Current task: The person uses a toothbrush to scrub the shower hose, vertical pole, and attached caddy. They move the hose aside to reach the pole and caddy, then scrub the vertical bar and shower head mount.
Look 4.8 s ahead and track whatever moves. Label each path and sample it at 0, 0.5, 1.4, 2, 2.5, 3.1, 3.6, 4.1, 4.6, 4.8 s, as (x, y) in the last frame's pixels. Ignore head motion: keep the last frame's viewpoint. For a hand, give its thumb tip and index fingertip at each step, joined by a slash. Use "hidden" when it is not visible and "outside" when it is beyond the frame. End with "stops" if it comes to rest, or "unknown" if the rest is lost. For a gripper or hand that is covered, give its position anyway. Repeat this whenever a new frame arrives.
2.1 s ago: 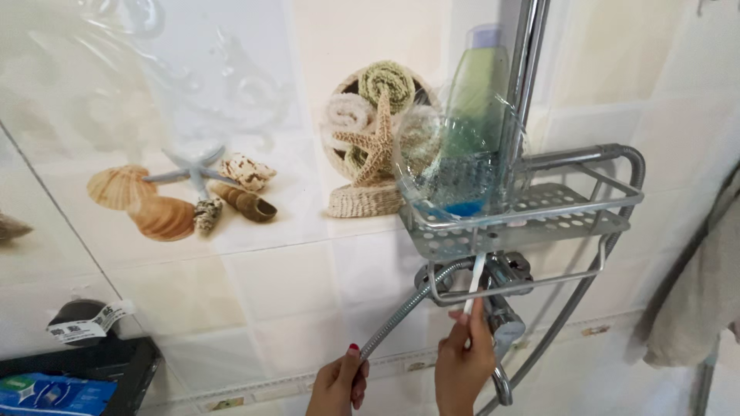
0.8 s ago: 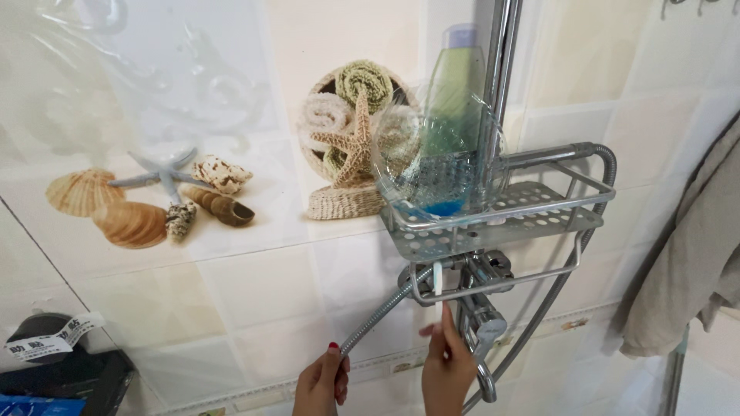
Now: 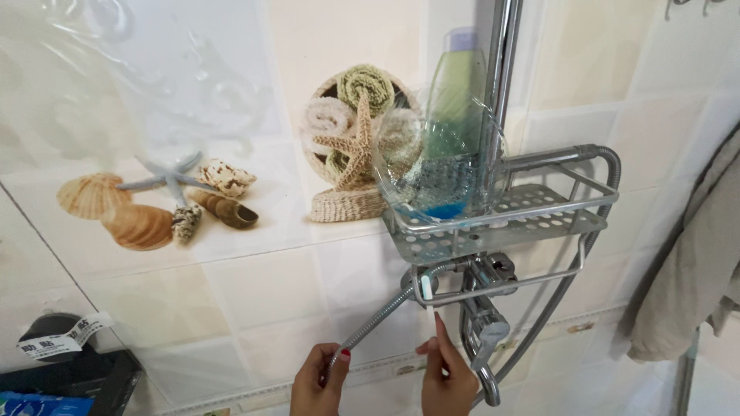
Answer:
white toothbrush: (431, 312) (395, 338) (370, 373) (400, 335) (411, 321) (421, 306) (396, 328) (401, 327) (406, 318) (434, 295)
metal shower hose: (363, 330) (353, 337) (366, 331) (359, 341) (356, 349) (357, 330) (348, 329) (349, 336) (352, 337) (355, 337)
left hand: (345, 353)/(345, 355) (333, 344)/(345, 371) (336, 349)/(348, 374) (349, 363)/(346, 364) (353, 368)/(345, 362) (333, 353)/(338, 355) (324, 344)/(335, 355) (324, 349)/(336, 362) (328, 350)/(339, 367) (330, 353)/(341, 370)
right hand: (433, 340)/(440, 313) (408, 369)/(404, 336) (390, 391)/(378, 362) (423, 369)/(412, 340) (433, 353)/(423, 325) (434, 344)/(428, 310) (411, 358)/(403, 329) (418, 359)/(408, 329) (425, 349)/(414, 319) (440, 327)/(439, 299)

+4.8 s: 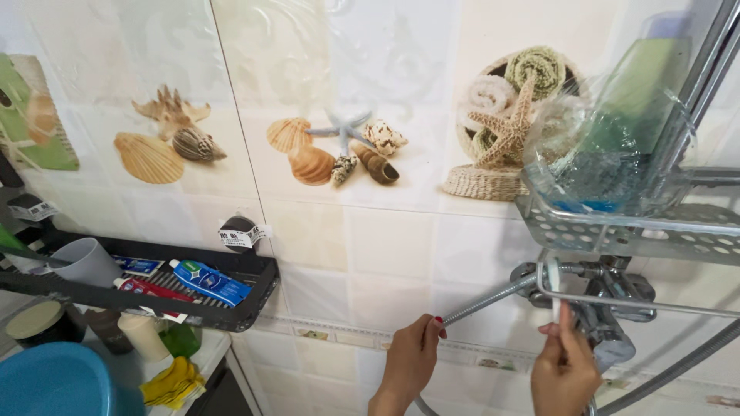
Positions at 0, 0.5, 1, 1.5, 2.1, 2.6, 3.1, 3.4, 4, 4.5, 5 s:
white toothbrush: (556, 300) (552, 301) (546, 328) (561, 303) (555, 289) (541, 303) (537, 314) (528, 302) (514, 333) (520, 323) (502, 323)
left hand: (436, 317)/(441, 337) (437, 323)/(444, 341) (438, 328)/(446, 341) (449, 336)/(446, 343) (447, 334)/(446, 342) (444, 331)/(443, 338) (443, 328)/(441, 337) (440, 325)/(440, 335) stops
right hand: (555, 335)/(562, 305) (541, 328)/(556, 305) (534, 342)/(540, 333) (550, 322)/(565, 311) (545, 312)/(560, 298) (538, 324)/(551, 306) (533, 344)/(545, 323) (531, 328)/(540, 310) (525, 362)/(525, 341) (535, 354)/(536, 334) (517, 355)/(513, 328)

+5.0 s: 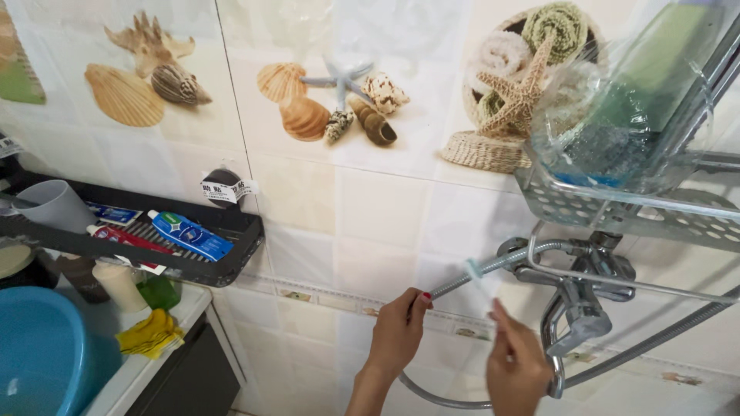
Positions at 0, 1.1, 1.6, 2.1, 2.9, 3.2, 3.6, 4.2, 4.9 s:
white toothbrush: (489, 297) (457, 329) (469, 323) (512, 307) (512, 322) (492, 341) (496, 335) (459, 384) (491, 344)
metal shower hose: (447, 288) (456, 288) (459, 292) (462, 320) (442, 344) (437, 361) (431, 360) (444, 356) (440, 367)
left hand: (424, 295)/(427, 308) (422, 296)/(429, 321) (429, 316)/(439, 312) (451, 346)/(447, 339) (432, 380)/(429, 367) (429, 385)/(424, 370) (422, 388)/(416, 368) (421, 392)/(424, 381) (421, 392)/(434, 397)
right hand: (501, 329)/(499, 302) (476, 350)/(472, 327) (484, 350)/(481, 326) (535, 336)/(525, 308) (539, 348)/(526, 321) (521, 370)/(503, 340) (528, 365)/(506, 341) (496, 412)/(470, 382) (522, 372)/(502, 346)

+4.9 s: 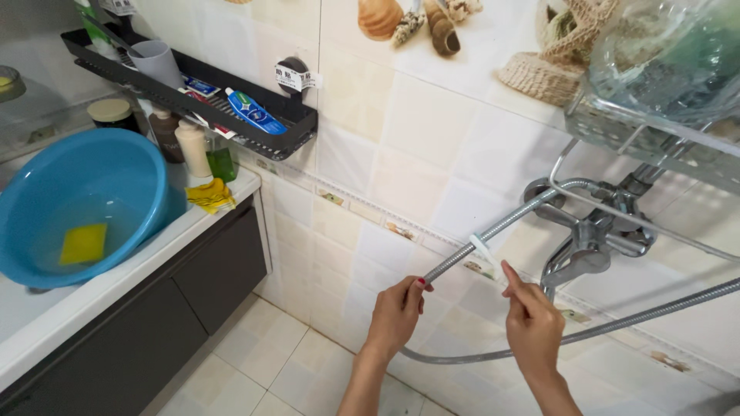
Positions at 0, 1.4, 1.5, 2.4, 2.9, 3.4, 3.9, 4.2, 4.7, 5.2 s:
white toothbrush: (495, 262) (688, 106) (681, 115) (495, 282) (474, 283) (452, 305) (469, 301) (461, 300) (463, 303) (483, 298)
metal shower hose: (443, 268) (445, 273) (444, 274) (440, 271) (437, 274) (446, 269) (447, 271) (427, 287) (427, 293) (435, 290)
left hand: (420, 280)/(430, 291) (413, 288)/(423, 304) (414, 288)/(424, 304) (413, 279)/(425, 299) (414, 278)/(425, 300) (413, 280)/(424, 304) (420, 290)/(424, 300) (424, 297)/(418, 295) (428, 302)/(422, 294) (427, 304)/(424, 292)
right hand: (516, 294)/(504, 264) (731, 102)/(727, 97) (724, 117)/(721, 112) (508, 299)/(510, 279) (487, 304)/(487, 287) (470, 324)/(466, 305) (484, 320)/(483, 302) (478, 321)/(474, 301) (485, 326)/(478, 301) (496, 317)/(490, 300)

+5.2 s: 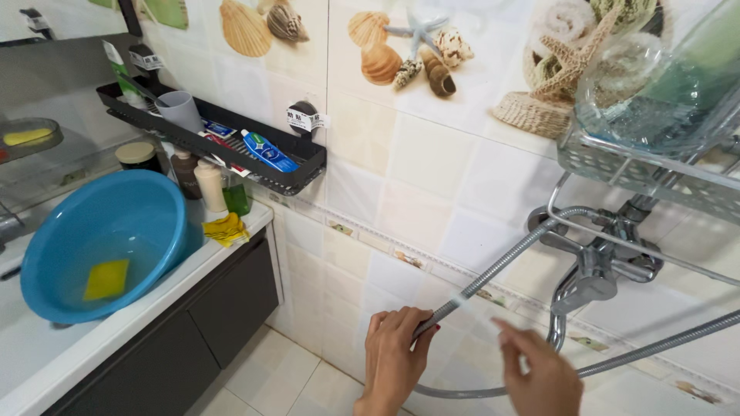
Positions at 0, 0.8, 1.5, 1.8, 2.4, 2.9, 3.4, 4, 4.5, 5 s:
white toothbrush: (488, 321) (476, 331) (489, 303) (516, 300) (532, 299) (513, 297) (483, 320) (481, 329) (506, 308) (518, 295)
left hand: (432, 329)/(428, 316) (432, 329)/(428, 319) (423, 318)/(433, 340) (426, 322)/(434, 347) (424, 319)/(431, 345) (423, 321)/(428, 349) (422, 320)/(429, 349) (423, 320)/(431, 348) (425, 321)/(432, 349) (426, 326)/(429, 356)
right hand: (502, 341)/(495, 323) (497, 348)/(497, 335) (505, 331)/(503, 317) (535, 319)/(537, 310) (549, 318)/(551, 311) (526, 322)/(528, 306) (497, 344)/(497, 327) (500, 345)/(497, 330) (519, 329)/(518, 316) (534, 313)/(533, 300)

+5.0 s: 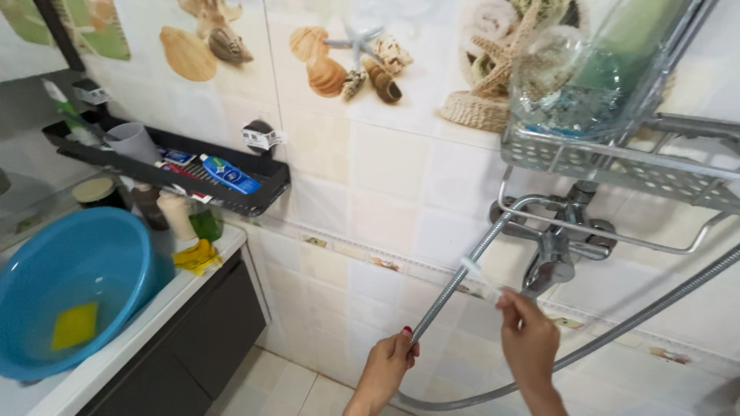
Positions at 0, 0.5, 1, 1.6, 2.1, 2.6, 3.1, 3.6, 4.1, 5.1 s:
white toothbrush: (490, 288) (580, 294) (573, 290) (561, 313) (569, 302) (580, 281) (515, 243) (465, 287) (436, 332) (427, 339)
metal shower hose: (429, 317) (426, 315) (424, 316) (424, 316) (424, 318) (421, 316) (413, 306) (410, 301) (420, 308) (399, 325)
left hand: (406, 331)/(414, 360) (402, 328)/(411, 356) (402, 326)/(411, 354) (404, 325)/(412, 353) (403, 327)/(412, 356) (398, 328)/(407, 355) (388, 318)/(397, 343) (387, 311)/(398, 336) (404, 344)/(396, 326) (397, 343)/(381, 322)
right hand: (507, 304)/(505, 291) (599, 312)/(595, 303) (596, 312)/(589, 302) (586, 329)/(578, 313) (599, 326)/(590, 311) (608, 303)/(600, 291) (528, 265)/(528, 256) (476, 303)/(474, 295) (452, 343)/(454, 335) (437, 350)/(432, 366)

